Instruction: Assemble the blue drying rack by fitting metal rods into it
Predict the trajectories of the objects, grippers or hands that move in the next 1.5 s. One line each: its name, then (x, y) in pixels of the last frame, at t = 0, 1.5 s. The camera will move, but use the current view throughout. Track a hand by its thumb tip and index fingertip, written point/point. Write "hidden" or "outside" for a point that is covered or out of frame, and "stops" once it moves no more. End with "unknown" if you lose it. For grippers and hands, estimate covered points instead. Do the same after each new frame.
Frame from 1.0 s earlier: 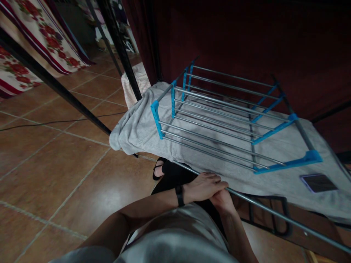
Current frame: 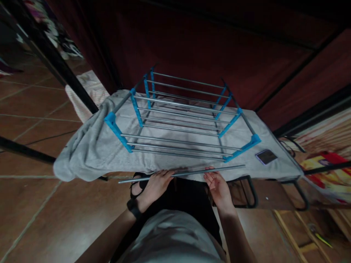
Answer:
long silver metal rod: (184, 174) (195, 172)
left hand: (172, 178)/(175, 174) (146, 173)/(150, 171)
right hand: (212, 174)/(212, 170) (233, 173)/(233, 175)

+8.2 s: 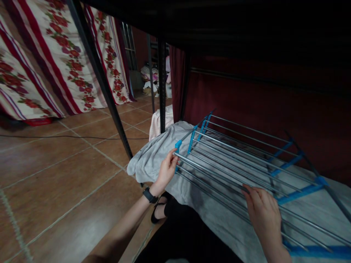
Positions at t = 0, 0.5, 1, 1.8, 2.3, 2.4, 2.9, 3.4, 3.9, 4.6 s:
long silver metal rod: (237, 184) (238, 181) (237, 180) (236, 180) (236, 181) (237, 181) (237, 181) (234, 178) (231, 173) (232, 173)
left hand: (178, 157)/(178, 150) (179, 152)/(181, 142) (179, 151)/(178, 140) (178, 151)/(179, 142) (178, 151)/(178, 141) (178, 151)/(178, 142) (178, 151)/(179, 142) (188, 156)/(192, 146) (194, 158)/(208, 155) (196, 159)/(212, 153)
right hand: (244, 195)/(244, 186) (245, 191)/(246, 183) (244, 190)/(245, 181) (243, 190)/(243, 182) (242, 189)/(243, 183) (241, 189)/(242, 182) (240, 188)/(241, 183) (237, 185)/(236, 179) outside outside

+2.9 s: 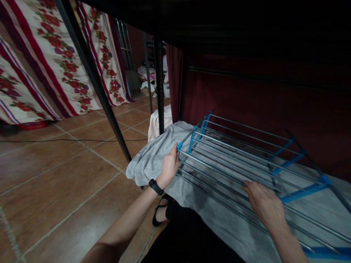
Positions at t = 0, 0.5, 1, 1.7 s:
long silver metal rod: (239, 182) (236, 180) (233, 174) (234, 174)
left hand: (178, 153)/(179, 144) (188, 158)/(192, 148) (195, 160)/(209, 156) (197, 161)/(213, 155)
right hand: (242, 189)/(244, 184) (240, 186)/(238, 180) outside outside

